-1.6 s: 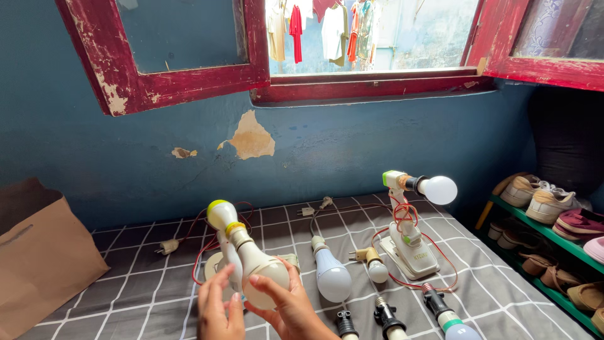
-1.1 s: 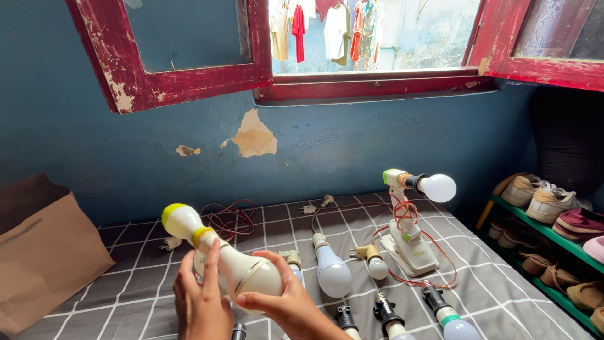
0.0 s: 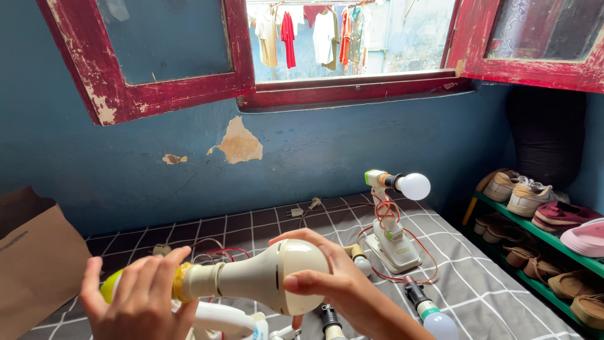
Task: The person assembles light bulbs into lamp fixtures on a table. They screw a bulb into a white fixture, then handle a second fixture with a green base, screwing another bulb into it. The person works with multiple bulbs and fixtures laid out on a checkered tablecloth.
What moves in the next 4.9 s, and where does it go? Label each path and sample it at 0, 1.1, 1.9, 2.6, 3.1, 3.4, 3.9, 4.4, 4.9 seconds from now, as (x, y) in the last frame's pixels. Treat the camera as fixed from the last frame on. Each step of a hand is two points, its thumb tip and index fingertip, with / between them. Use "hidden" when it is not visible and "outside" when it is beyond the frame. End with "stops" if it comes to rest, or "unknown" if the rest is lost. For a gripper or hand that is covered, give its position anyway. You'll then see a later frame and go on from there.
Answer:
large cream-white LED bulb: (276, 278) (285, 262) (287, 267) (288, 268) (290, 268) (292, 268) (295, 267) (295, 266) (291, 270)
white desk lamp with yellow-green head: (217, 317) (230, 335) outside stops
left hand: (194, 290)/(180, 250) (206, 293)/(193, 290) (205, 299)/(198, 294) (205, 297)/(195, 292) (205, 299)/(196, 291) stops
right hand: (292, 281)/(275, 249) (283, 239)/(294, 233) (288, 246)/(296, 239) (295, 250)/(297, 240) (297, 253)/(298, 239) (298, 257)/(300, 237) (299, 266)/(302, 236) (296, 279)/(301, 233) (309, 238)/(306, 234)

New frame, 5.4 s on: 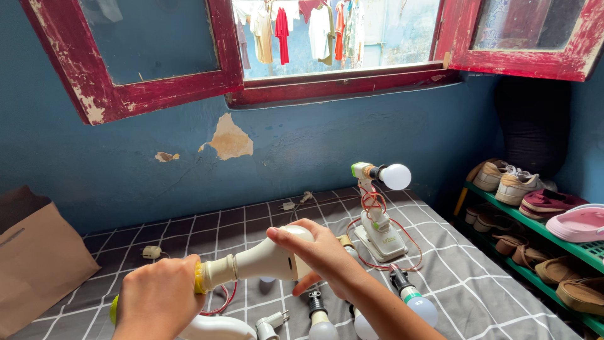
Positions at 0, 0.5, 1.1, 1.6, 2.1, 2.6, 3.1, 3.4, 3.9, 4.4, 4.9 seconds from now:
right hand: (273, 231)/(279, 234) (278, 236)/(283, 234) (281, 244)/(282, 227) (279, 258)/(284, 225) (278, 259)/(284, 220) (293, 210)/(290, 220) (276, 228)/(277, 234) (277, 231)/(277, 232) (279, 237)/(280, 227) (275, 248)/(276, 223) (276, 252)/(276, 218)

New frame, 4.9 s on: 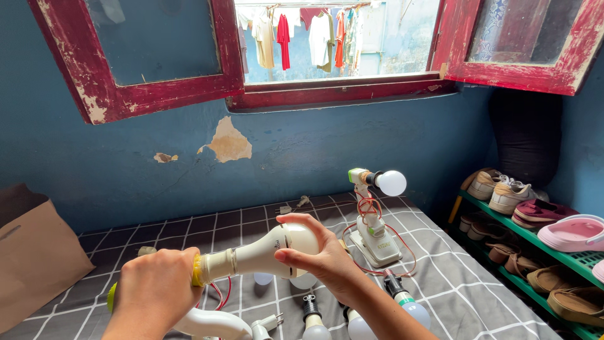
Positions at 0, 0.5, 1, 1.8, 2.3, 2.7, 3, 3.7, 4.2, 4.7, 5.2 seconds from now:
white desk lamp with yellow-green head: (212, 323) (211, 325) (211, 327) (211, 329) (211, 329) (210, 332) (206, 334) (206, 329) stops
right hand: (278, 254)/(278, 221) (293, 222)/(291, 217) (282, 231)/(278, 244) (285, 238)/(282, 238) (287, 246)/(283, 236) (285, 255)/(284, 236) (279, 265)/(281, 231) (297, 233)/(284, 226) (284, 222)/(280, 243) (283, 237)/(283, 239) (277, 256)/(280, 225)

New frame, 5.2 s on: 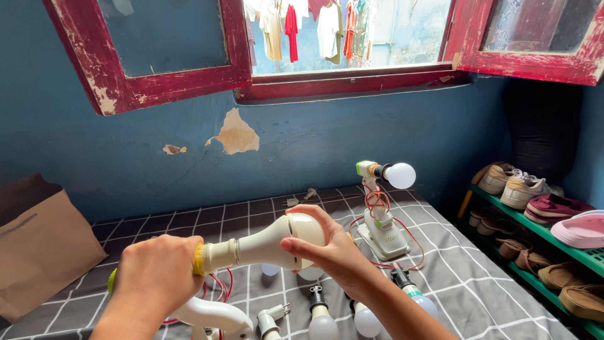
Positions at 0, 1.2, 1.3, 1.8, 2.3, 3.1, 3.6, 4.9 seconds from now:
right hand: (284, 244)/(288, 215) (284, 228)/(285, 221) (282, 230)/(285, 218) (278, 249)/(281, 209) (308, 204)/(294, 202) (287, 219)/(284, 230) (289, 227)/(286, 214) (294, 217)/(287, 225)

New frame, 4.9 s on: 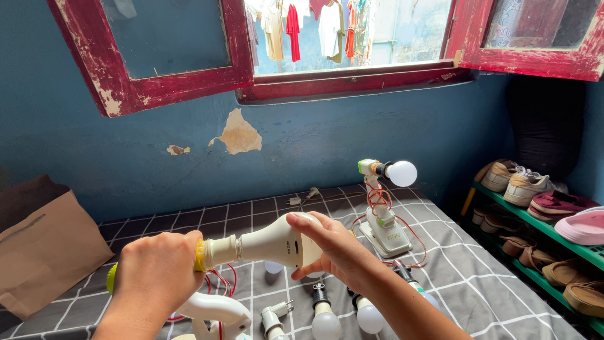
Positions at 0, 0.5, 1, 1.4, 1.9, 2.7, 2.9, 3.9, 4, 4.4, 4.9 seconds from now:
left hand: (194, 266)/(187, 260) (195, 262)/(189, 252) (201, 263)/(193, 253) (203, 263)/(198, 253) (201, 263)/(196, 253) (200, 263)/(196, 254) (200, 262)/(195, 251) (198, 255)/(192, 252) (199, 259)/(194, 254) (199, 261)/(192, 257) (194, 260)/(185, 258)
right hand: (293, 214)/(286, 223) (292, 223)/(288, 217) (297, 231)/(292, 215) (297, 240)/(294, 211) (299, 234)/(293, 212) (296, 228)/(291, 223) (298, 230)/(292, 221) (298, 238)/(292, 211) (326, 202)/(291, 207) (306, 216)/(289, 226) (312, 227)/(298, 227)

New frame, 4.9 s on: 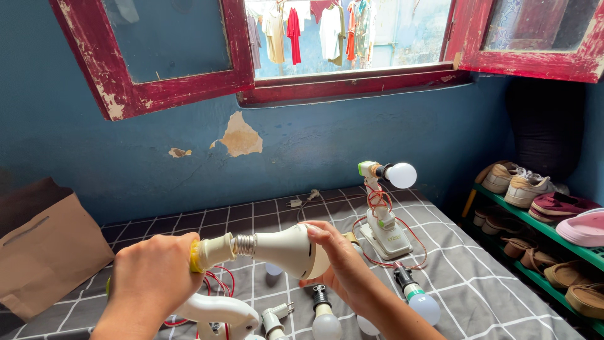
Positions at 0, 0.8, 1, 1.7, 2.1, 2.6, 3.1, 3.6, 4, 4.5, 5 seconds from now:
large cream-white LED bulb: (285, 249) (290, 255) (294, 257) (293, 262) (290, 263) (285, 264) (286, 259) (285, 258) (287, 258) (286, 255) (282, 250)
white desk lamp with yellow-green head: (215, 309) (232, 299) (238, 306) (246, 303) (251, 308) (244, 309) (236, 307) (223, 302) (220, 304) stops
left hand: (195, 262)/(186, 260) (220, 258)/(201, 257) (222, 268)/(205, 255) (226, 257)/(216, 252) (235, 267)/(228, 250) (239, 260)/(223, 248) (227, 263)/(213, 252) (191, 268)/(201, 247) (195, 271)/(201, 244) (193, 266)/(203, 242) (189, 266)/(195, 251)
right hand: (312, 229)/(299, 229) (320, 234)/(292, 245) (322, 235)/(295, 246) (320, 241)/(283, 258) (314, 242)/(279, 258) (314, 240)/(282, 253) (317, 237)/(288, 246) (317, 238)/(299, 233) (312, 239)/(297, 232) (307, 236)/(297, 226) (289, 251)/(295, 218)

